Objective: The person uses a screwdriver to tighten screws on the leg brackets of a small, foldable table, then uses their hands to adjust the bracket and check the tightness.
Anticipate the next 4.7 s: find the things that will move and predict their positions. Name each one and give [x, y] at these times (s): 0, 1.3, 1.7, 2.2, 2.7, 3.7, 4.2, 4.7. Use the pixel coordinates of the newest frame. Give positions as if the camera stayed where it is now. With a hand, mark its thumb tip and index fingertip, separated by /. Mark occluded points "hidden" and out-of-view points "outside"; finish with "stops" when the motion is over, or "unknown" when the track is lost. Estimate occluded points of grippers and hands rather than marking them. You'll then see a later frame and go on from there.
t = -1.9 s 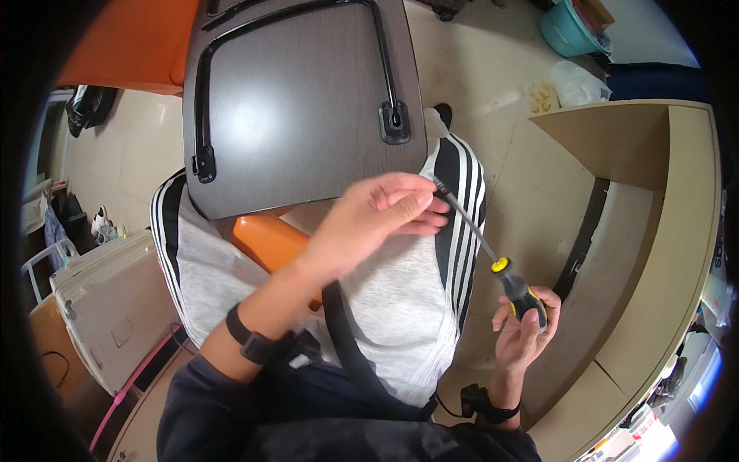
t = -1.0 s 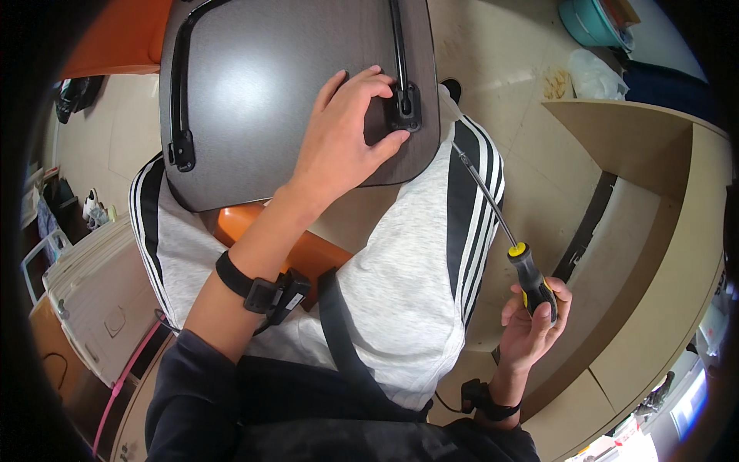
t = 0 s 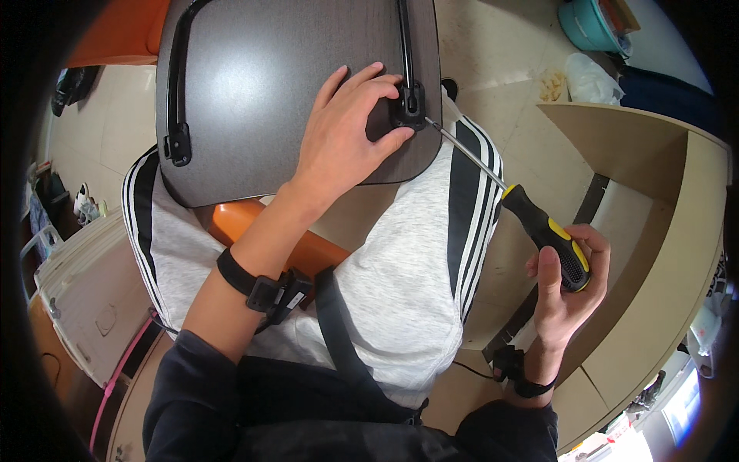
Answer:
black and yellow screwdriver: [520, 202] [522, 113] [507, 62] [463, 48] [464, 29] [464, 40] [465, 49] [465, 36]
small silver screw: [426, 119] [420, 76] [409, 56] [398, 57] [388, 39] [398, 54] [390, 52] [399, 55]
right hand: [542, 250]/[566, 232] [552, 144]/[575, 110] [549, 93]/[532, 46] [564, 70]/[526, 30] [495, 58]/[495, 2] [522, 75]/outside [488, 67]/[497, 15] [508, 53]/[538, 18]

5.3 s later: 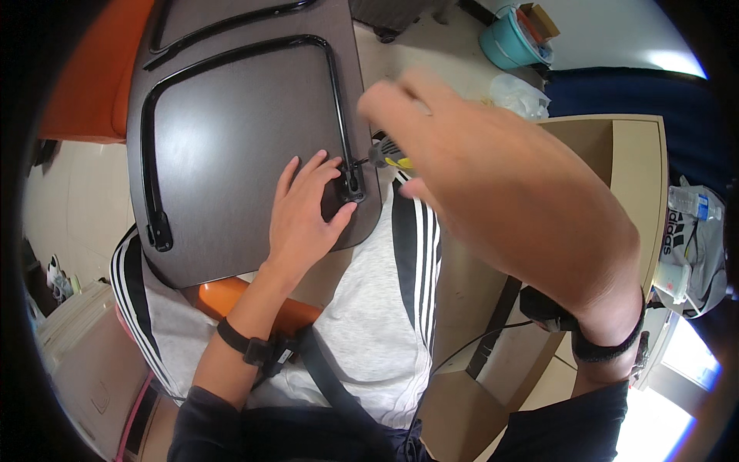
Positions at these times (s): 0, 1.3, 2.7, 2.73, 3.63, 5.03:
right hand: [394, 169]/[423, 136] [387, 189]/[409, 164] [448, 168]/[432, 134] [449, 166]/[432, 132] [446, 178]/[445, 178] [406, 177]/[411, 165]

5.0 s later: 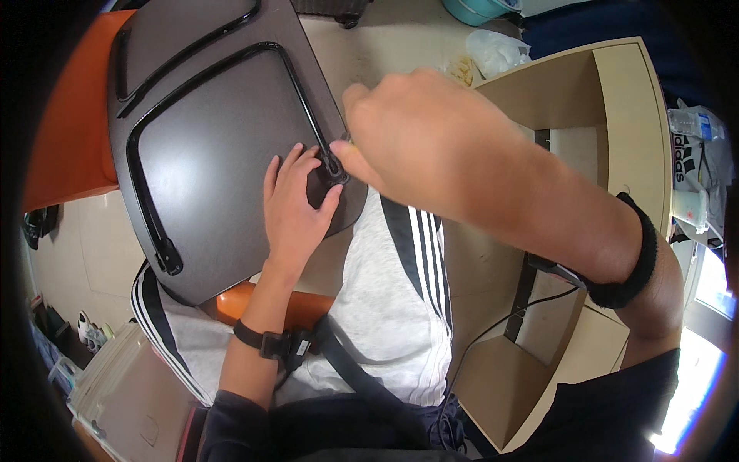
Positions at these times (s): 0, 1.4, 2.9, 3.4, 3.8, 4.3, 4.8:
black and yellow screwdriver: hidden [374, 143] [383, 133] [383, 134] [345, 138] [369, 131] [407, 146]
left hand: [332, 188]/[317, 164] [337, 190]/[323, 168] [336, 186]/[320, 162] [337, 187]/[317, 157] [336, 186]/[318, 156] [335, 183]/[318, 161] outside/[569, 449]
right hand: [364, 146]/[365, 132] [392, 149]/[413, 159] [395, 152]/[407, 120] [396, 126]/[424, 135] [388, 140]/[383, 136] [383, 139]/[405, 119] [414, 162]/[425, 143]

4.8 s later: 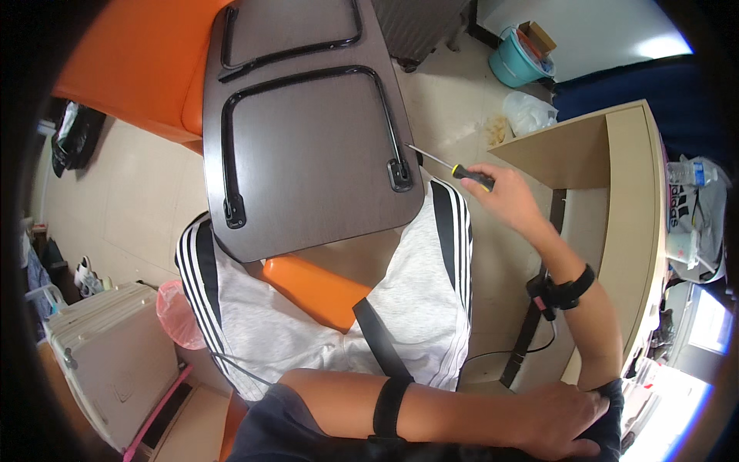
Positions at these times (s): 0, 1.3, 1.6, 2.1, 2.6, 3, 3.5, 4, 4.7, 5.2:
black and yellow screwdriver: [461, 172] [433, 193] [426, 190] [429, 189] [449, 318] [376, 311] [382, 318] [376, 313] [371, 320] [398, 348]
left hand: [588, 454]/[577, 426] [518, 410]/[514, 401] [437, 446]/[439, 435] [427, 444]/[433, 435] [451, 322]/[448, 289] [372, 289]/[376, 291] [383, 299]/[384, 299] [377, 293]/[380, 295] [393, 320]/[395, 317] [420, 349]/[419, 344]
right hand: [465, 183]/[472, 173] [430, 218]/[441, 203] [424, 215]/[436, 197] [426, 214]/[438, 196] [458, 349]/[462, 307] [627, 347]/[628, 343] [627, 376]/[625, 377] [620, 380]/[618, 382] [506, 351]/[513, 346] [446, 372]/[443, 362]

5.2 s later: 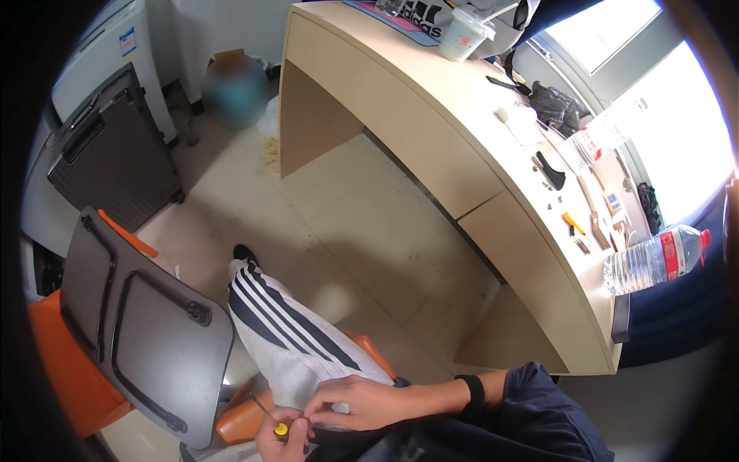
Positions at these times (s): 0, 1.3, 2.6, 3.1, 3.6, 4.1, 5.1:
black and yellow screwdriver: [282, 431] [218, 459] [259, 430] [280, 388] [293, 395] [289, 396] [282, 377]
small silver screw: hidden [223, 438] hidden [191, 427] [188, 436] [199, 442] [198, 416]
left hand: [300, 417]/[299, 413] [209, 439]/[225, 445] [181, 437]/[189, 430] [189, 434]/[188, 424] [187, 444]/[186, 433] [189, 446]/[194, 437] [191, 424]/[195, 411]

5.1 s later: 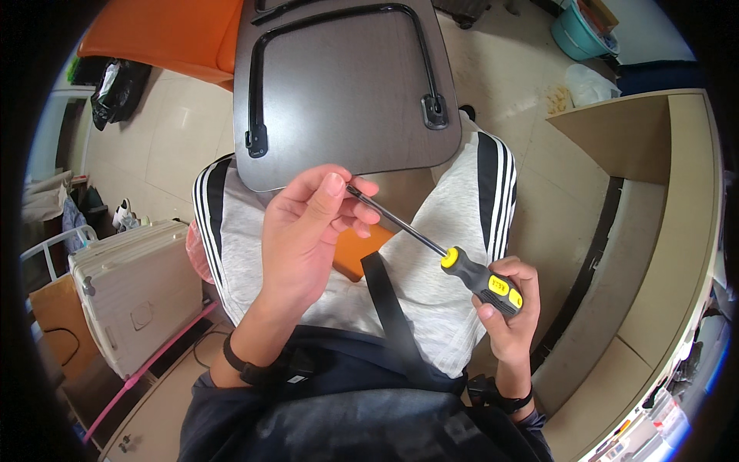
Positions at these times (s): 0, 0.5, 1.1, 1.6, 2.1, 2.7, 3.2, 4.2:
black and yellow screwdriver: [456, 262] [451, 256] [511, 181] [488, 141] [486, 127] [465, 122] [460, 109] [456, 104]
small silver screw: [348, 186] [364, 175] [457, 149] [420, 120] [412, 118] hidden hidden hidden
left hand: [325, 182]/[350, 178] [347, 165]/[371, 167] [445, 147]/[462, 146] [438, 135]/[452, 131] [443, 137]/[456, 140] [469, 140]/[460, 106] [461, 133]/[464, 103] [456, 123]/[458, 99]
right hand: [475, 308]/[496, 275] [465, 305]/[486, 277] [533, 228]/[563, 195] [514, 177]/[535, 136] [529, 150]/[529, 100] [472, 123]/[525, 121] [471, 118]/[482, 79] [476, 104]/[493, 61]

